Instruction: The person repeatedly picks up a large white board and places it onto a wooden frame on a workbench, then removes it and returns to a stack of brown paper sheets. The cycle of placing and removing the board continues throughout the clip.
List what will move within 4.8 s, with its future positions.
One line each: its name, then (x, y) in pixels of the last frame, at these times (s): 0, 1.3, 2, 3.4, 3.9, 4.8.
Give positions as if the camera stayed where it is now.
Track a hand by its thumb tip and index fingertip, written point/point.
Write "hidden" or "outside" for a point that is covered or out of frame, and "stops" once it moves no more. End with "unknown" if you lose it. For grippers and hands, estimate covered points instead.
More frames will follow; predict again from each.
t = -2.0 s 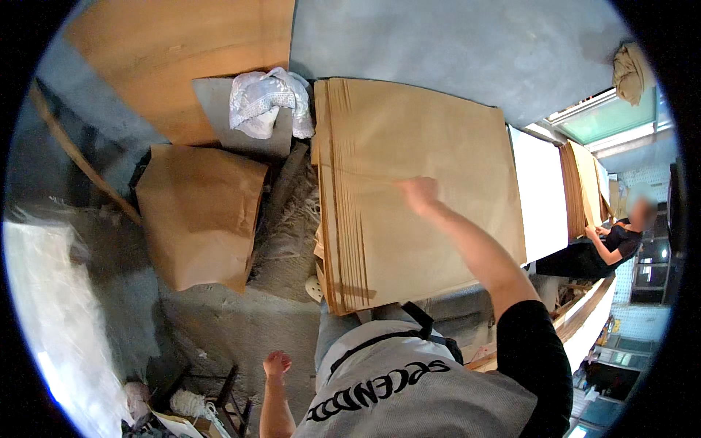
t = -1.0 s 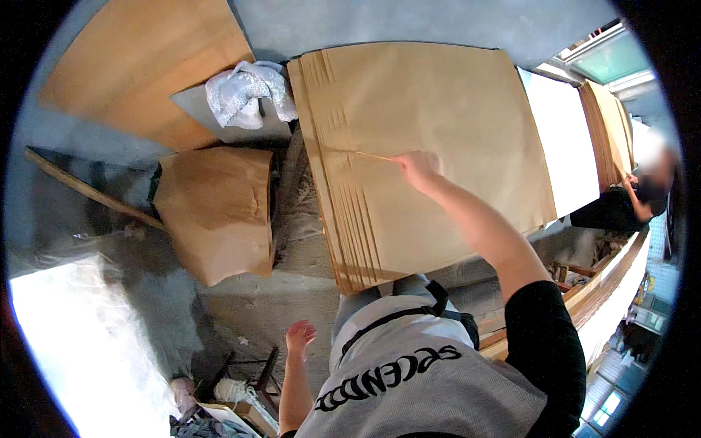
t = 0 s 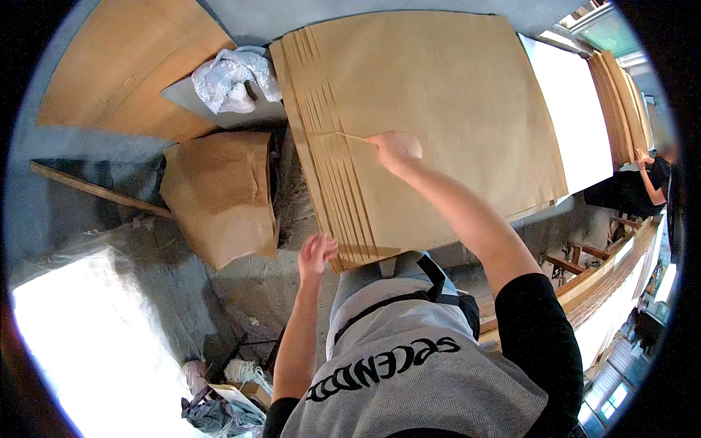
thin bamboo stick: (357, 138) (506, 187) (531, 221) (562, 194) (571, 198) (558, 195)
large white sheet: (572, 114) (572, 114) (572, 114) (563, 123) (571, 124) (562, 127)
bunch of brown paper sheets: (433, 131) (451, 154) (447, 164) (422, 140) (429, 139) (416, 144)
left hand: (321, 239)/(325, 236) (420, 233)/(420, 232) (414, 247)/(418, 248) (374, 256)/(379, 259) (378, 254)/(385, 258) (370, 258)/(374, 262)
right hand: (384, 144)/(375, 140) (511, 191)/(508, 193) (523, 237)/(519, 246) (558, 197)/(558, 200) (569, 201)/(567, 202) (556, 201)/(556, 202)

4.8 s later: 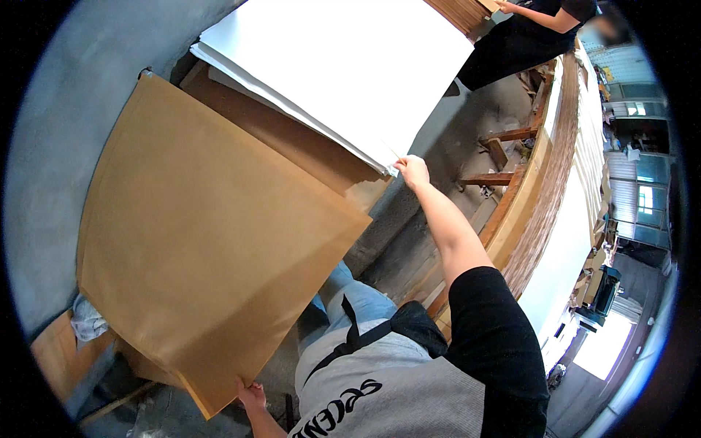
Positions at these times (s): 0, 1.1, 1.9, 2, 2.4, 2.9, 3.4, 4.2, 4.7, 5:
thin bamboo stick: (395, 154) (323, 101) (216, 375) (217, 378) (329, 224) (366, 187) (404, 150) (393, 159) (380, 190) (354, 206)
large white sheet: (345, 66) (312, 67) (171, 312) (176, 305) (195, 282) (193, 272) (206, 267) (207, 271) (205, 277) (208, 265)
bunch of brown paper sheets: (214, 241) (190, 246) (322, 268) (326, 265) (315, 277) (325, 267) (216, 376) (216, 376) (172, 358) (167, 356)
left hand: (234, 378)/(242, 375) (249, 359)/(253, 355) (254, 350)/(257, 345) (253, 351)/(257, 346) (252, 356)/(259, 351) (265, 357)/(265, 356) (259, 377)/(256, 371) (244, 370)/(249, 365) (243, 369)/(248, 369) (239, 373)/(246, 373)
right hand: (396, 166)/(398, 165) (329, 147)/(331, 161) (234, 379)/(238, 371) (237, 378)/(243, 373) (340, 224)/(335, 223) (348, 175)/(348, 177) (385, 166)/(380, 167) (383, 173)/(379, 178) (377, 198)/(378, 204) (351, 227)/(352, 234)

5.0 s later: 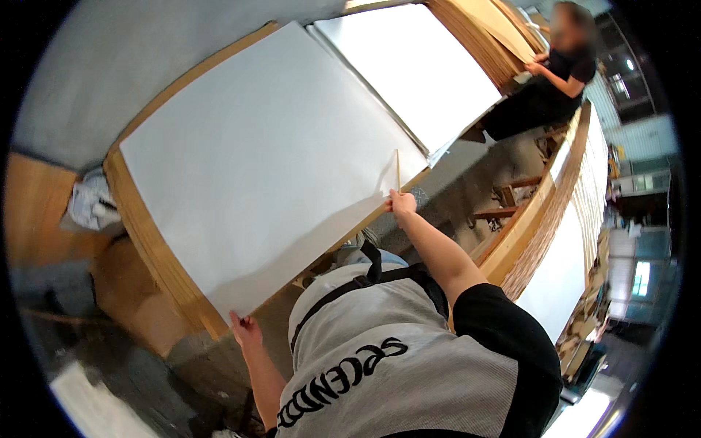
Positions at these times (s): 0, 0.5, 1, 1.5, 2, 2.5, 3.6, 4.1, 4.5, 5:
thin bamboo stick: (399, 173) (403, 171) (384, 172) (337, 199) (379, 173) (505, 173) hidden hidden (496, 328) (479, 319)
large white sheet: (274, 164) (269, 162) (277, 162) (234, 160) (277, 161) (399, 141) hidden (646, 263) (559, 290) (548, 293)
bunch of brown paper sheets: (164, 257) (154, 246) (167, 241) (348, 157) (193, 288) (277, 165) (631, 277) (649, 267) (589, 252) (571, 249)
left hand: (230, 312)/(238, 315) (223, 317)/(231, 320) (225, 311)/(232, 313) (225, 312)/(232, 312) (216, 320)/(222, 321) (76, 64)/(91, 58) unknown
right hand: (392, 189)/(390, 198) (391, 189)/(388, 194) (385, 190)/(389, 191) (365, 200)/(367, 197) (379, 192)/(379, 206) (476, 199)/(462, 201) unknown

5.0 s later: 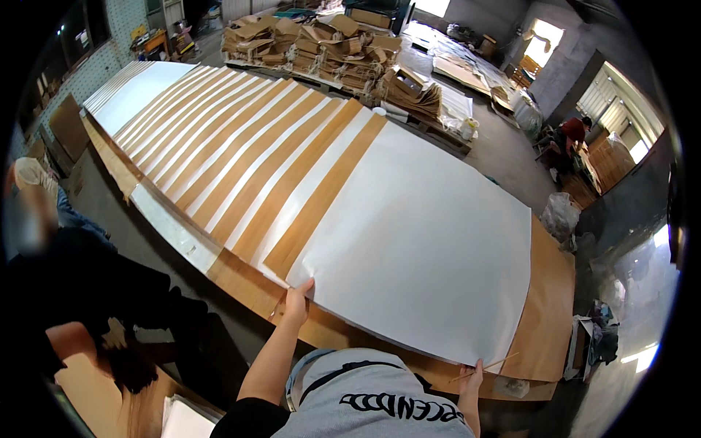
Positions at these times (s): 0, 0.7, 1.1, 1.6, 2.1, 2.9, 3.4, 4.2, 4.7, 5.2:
thin bamboo stick: (486, 367) (486, 362) (488, 365) (489, 365) (486, 366) (480, 365) (486, 361) (489, 365) (484, 363) (453, 389)
large white sheet: (422, 241) (413, 236) (406, 244) (403, 248) (406, 250) (414, 255) (431, 273) (450, 272) (466, 269) (487, 266)
bunch of brown paper sheets: (326, 195) (317, 195) (316, 197) (315, 195) (314, 197) (308, 194) (319, 191) (326, 187) (330, 182) (372, 144)
left hand: (311, 280)/(309, 275) (301, 279)/(301, 271) (282, 276)/(284, 283) (277, 276)/(279, 283) (276, 276)/(278, 284) (334, 307)/(336, 300) (340, 322)/(345, 317) (333, 318)/(339, 314) (332, 314)/(337, 307) (432, 344)/(440, 337)
right hand: (484, 359)/(478, 355) (483, 356)/(478, 353) (486, 357)/(479, 354) (486, 357)/(479, 353) (485, 359)/(478, 353) (476, 359)/(473, 356) (472, 361)/(466, 360) (473, 364)/(464, 367) (471, 369)/(462, 370) (451, 407)/(444, 405)

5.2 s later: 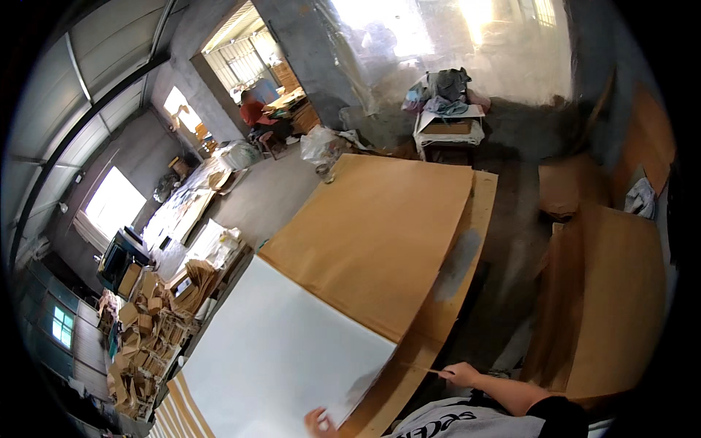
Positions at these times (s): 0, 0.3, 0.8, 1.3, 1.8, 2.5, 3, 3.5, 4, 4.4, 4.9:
thin bamboo stick: (423, 369) (465, 352) (517, 290) (547, 234) (577, 219) (622, 239) (628, 237) (626, 246) (625, 257) (624, 254) (621, 248)
left hand: (334, 414)/(328, 409) (451, 347)/(453, 337) (502, 281)/(503, 285) (535, 211)/(541, 218) (566, 196)/(569, 200) (578, 208)/(577, 213) (569, 196)/(569, 200) (577, 194)/(576, 198) (569, 195)/(567, 199) (565, 194)/(564, 197) (563, 195)/(561, 198)
right hand: (443, 373)/(443, 375) (481, 355)/(480, 353) (531, 298)/(531, 298) (557, 250)/(555, 253) (583, 239)/(582, 243) (621, 249)/(621, 247) (629, 247)/(627, 246) (627, 251)/(625, 255) (625, 260)/(622, 259) stops

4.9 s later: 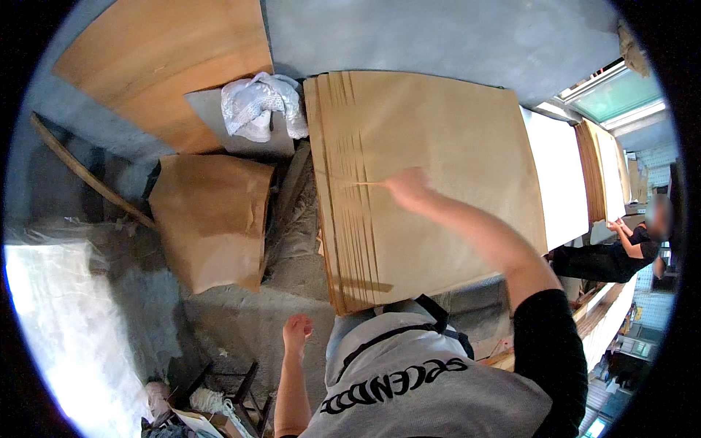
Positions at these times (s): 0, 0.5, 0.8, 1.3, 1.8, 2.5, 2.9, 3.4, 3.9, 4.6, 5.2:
thin bamboo stick: (368, 184) (344, 184) (388, 188) (351, 202) (340, 202) (386, 202) (398, 201) (416, 202) (474, 250) (479, 267) (530, 238)
bunch of brown paper sheets: (444, 184) (444, 183) (443, 187) (451, 190) (455, 188) (457, 191) (463, 189) (466, 187) (464, 204) (469, 203) (468, 189)
left hand: (304, 317)/(307, 317) (301, 313)/(305, 313) (299, 322)/(302, 321) (299, 316)/(303, 315) (306, 314)/(310, 313) (319, 316)/(321, 313) (367, 266)/(364, 261) (369, 247)/(359, 241) (378, 285)/(379, 278) (446, 271)/(448, 274) (434, 266)/(433, 270)
right hand: (395, 190)/(390, 189) (380, 191)/(373, 187) (403, 199)/(397, 197) (380, 209)/(380, 212) (378, 212)/(375, 211) (411, 213)/(400, 210) (425, 211)/(412, 206) (441, 217)/(431, 210) (479, 267)/(477, 267) (476, 290)/(470, 292) (518, 248)/(517, 258)

